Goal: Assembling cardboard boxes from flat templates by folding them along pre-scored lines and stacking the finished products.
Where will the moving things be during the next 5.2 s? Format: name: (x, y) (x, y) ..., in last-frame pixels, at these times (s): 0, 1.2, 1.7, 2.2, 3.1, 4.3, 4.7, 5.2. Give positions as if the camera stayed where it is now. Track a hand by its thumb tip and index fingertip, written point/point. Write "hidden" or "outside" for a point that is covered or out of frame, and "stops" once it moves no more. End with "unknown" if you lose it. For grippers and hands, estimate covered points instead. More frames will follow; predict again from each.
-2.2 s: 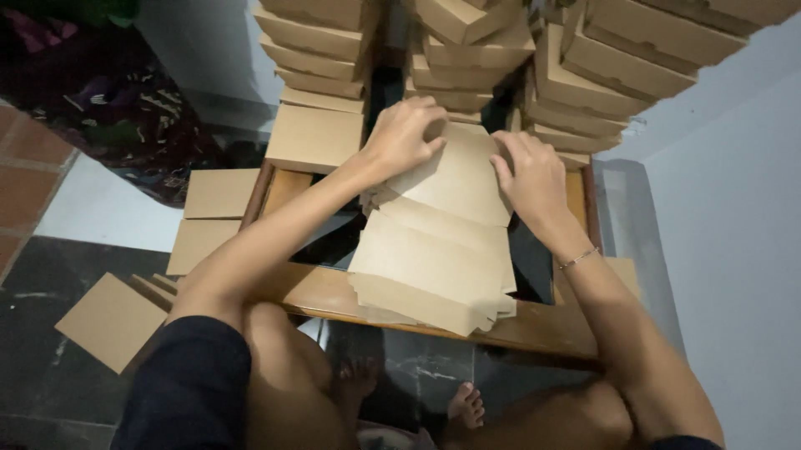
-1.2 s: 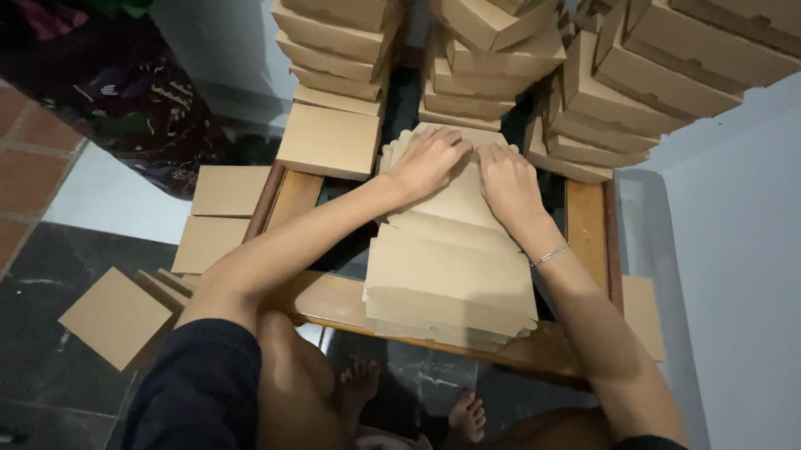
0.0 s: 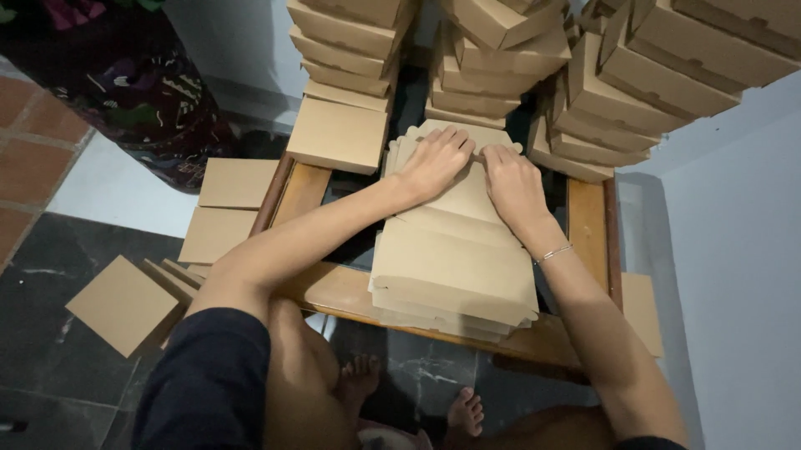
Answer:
flat brown cardboard box template: (456, 225) (455, 225) (452, 225) (452, 227) (456, 245) (456, 241) stops
left hand: (460, 153)/(465, 151) (463, 156)/(463, 150) (456, 157)/(457, 151) (461, 155)/(457, 154) (472, 216)/(464, 178) (488, 238)/(474, 183) (484, 236)/(474, 182) (482, 235)/(469, 186)
right hand: (489, 164)/(487, 160) (489, 165)/(485, 157) (489, 163)/(480, 158) (485, 167)/(479, 158) (475, 202)/(477, 180) (487, 174)/(499, 173) (477, 169)/(492, 164) (449, 157)/(464, 154)

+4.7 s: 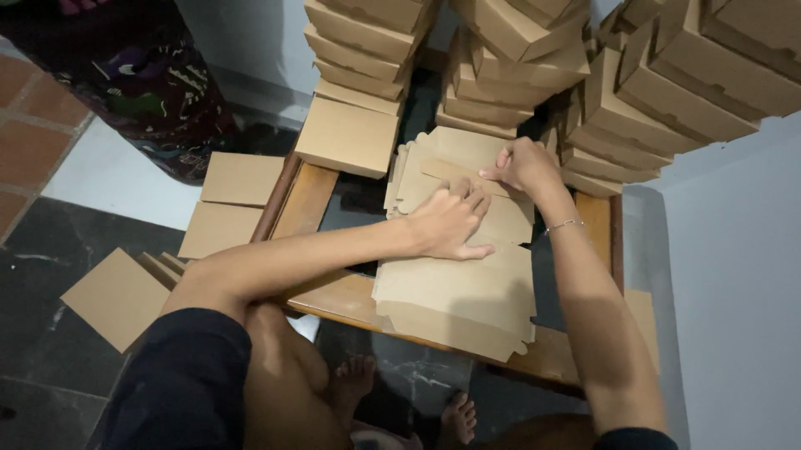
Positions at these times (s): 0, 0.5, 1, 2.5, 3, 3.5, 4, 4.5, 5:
left hand: (492, 249)/(484, 194) (490, 248)/(478, 198) (489, 248)/(466, 210) (494, 244)/(481, 192) (493, 248)/(485, 194) (492, 246)/(489, 196) (488, 246)/(474, 206) (492, 243)/(479, 200) (494, 230)/(491, 191)
right hand: (486, 179)/(501, 175) (458, 166)/(473, 164) (428, 160)/(451, 153) (511, 187)/(528, 177) (514, 198)/(513, 194) (506, 199)/(489, 183) (474, 189)/(438, 169) (488, 197)/(459, 177) (534, 210)/(500, 195)

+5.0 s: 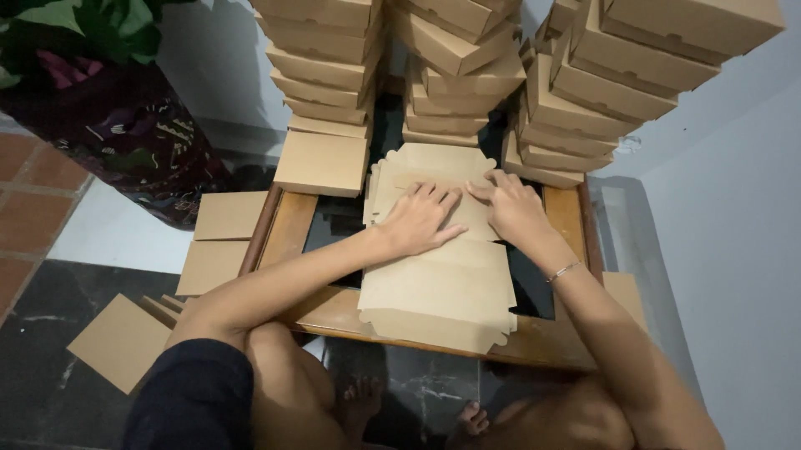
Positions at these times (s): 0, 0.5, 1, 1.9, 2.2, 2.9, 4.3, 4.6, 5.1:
flat brown cardboard box template: (438, 250) (437, 247) (441, 249) (443, 244) (441, 244) (494, 218) (478, 229) stops
left hand: (463, 226)/(457, 192) (496, 212)/(484, 170) (499, 228)/(500, 177) (438, 199)/(432, 168) (425, 176)/(419, 173) (414, 162)/(422, 165) (396, 256)/(393, 249) (399, 258)/(393, 258) (413, 278)/(405, 275)
right hand: (501, 204)/(469, 194) (501, 215)/(488, 200) (506, 218)/(494, 204) (504, 220)/(496, 204) (504, 222)/(505, 203) (545, 198)/(560, 178) (439, 278)/(446, 252) (437, 270)/(438, 250) (417, 286)/(423, 267)

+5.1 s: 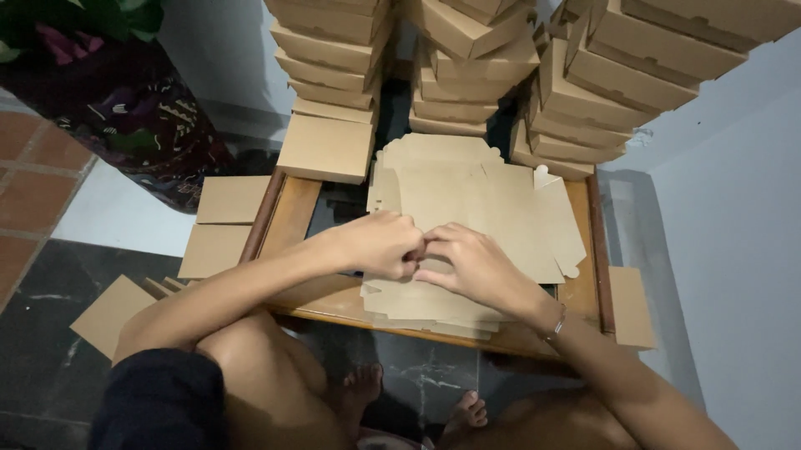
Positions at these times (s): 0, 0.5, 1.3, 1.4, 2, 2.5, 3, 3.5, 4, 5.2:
left hand: (414, 269)/(406, 266) (397, 281)/(390, 261) (393, 270)/(392, 258) (393, 269)/(394, 258) (394, 262)/(402, 249) (396, 259)/(398, 231) (394, 258)/(397, 229) (392, 259)/(397, 229) (400, 239)/(393, 225) (416, 237)/(438, 213)
right hand: (418, 278)/(424, 259) (402, 278)/(405, 264) (408, 269)/(416, 265) (411, 269)/(418, 265) (407, 275)/(404, 269) (412, 280)/(407, 271) (408, 287)/(403, 273) (408, 280)/(407, 276) (409, 279)/(399, 268) (419, 281)/(416, 271)

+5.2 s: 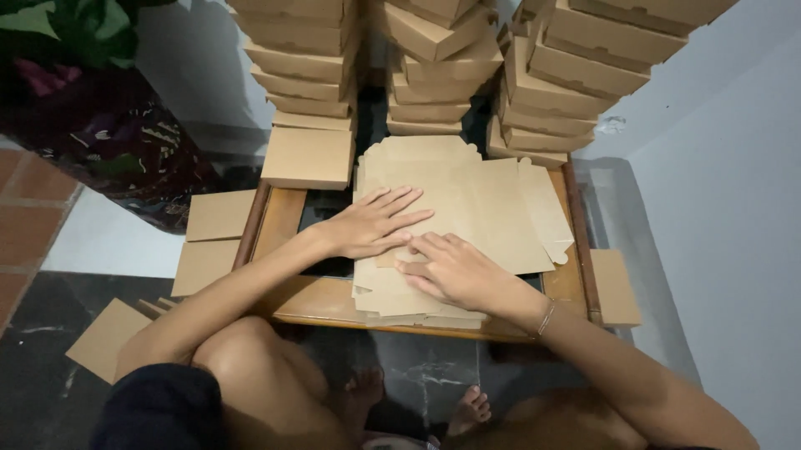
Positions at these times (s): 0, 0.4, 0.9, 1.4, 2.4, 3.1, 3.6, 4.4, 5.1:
left hand: (406, 238)/(426, 214) (410, 262)/(426, 218) (428, 288)/(425, 254) (412, 248)/(395, 245) (417, 274)/(407, 269) (411, 277)/(401, 274) (391, 280)/(390, 276) (391, 269)/(389, 268) (399, 253)/(407, 218)
right hand: (410, 280)/(408, 272) (462, 290)/(452, 252) (454, 292)/(451, 251) (430, 288)/(428, 253) (432, 271)/(433, 269) (422, 273)/(428, 270) (414, 274)/(419, 273) (412, 255)/(415, 261) (419, 245)/(427, 232)

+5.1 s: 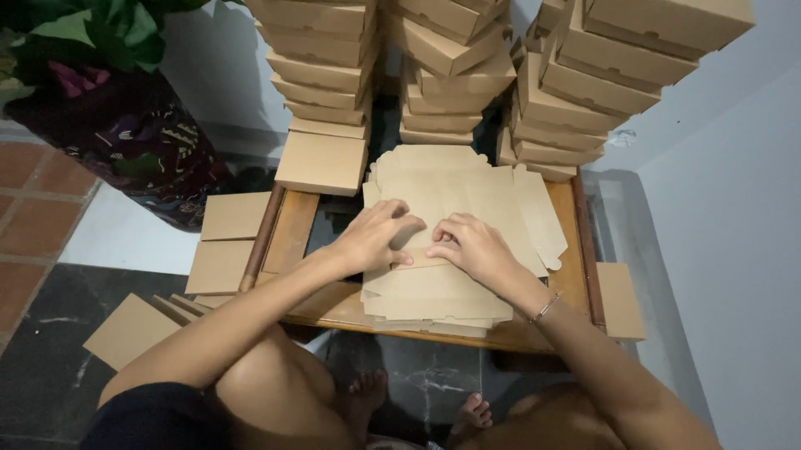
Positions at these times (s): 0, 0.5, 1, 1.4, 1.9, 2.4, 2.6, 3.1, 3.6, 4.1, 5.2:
flat brown cardboard box template: (466, 219) (463, 222) (465, 223) (464, 223) (464, 226) (459, 226) (464, 225) (465, 224) (459, 224) (457, 228) (450, 227)
left hand: (410, 263)/(418, 229) (411, 265)/(432, 255) (407, 255)/(433, 255) (408, 256)/(431, 260) (405, 251)/(433, 260) (414, 248)/(423, 253) (415, 250)/(424, 256) (415, 261)/(425, 262) (420, 273)/(437, 252) (424, 275)/(426, 265) (432, 276)/(428, 268)
right hand: (430, 256)/(438, 243) (471, 272)/(456, 268) (449, 266)/(454, 266) (436, 273)/(452, 261) (407, 270)/(421, 236) (407, 267)/(419, 235) (408, 264)/(417, 241) (427, 269)/(448, 254) (464, 297)/(478, 263) (467, 291)/(468, 264) (453, 267)/(454, 272)

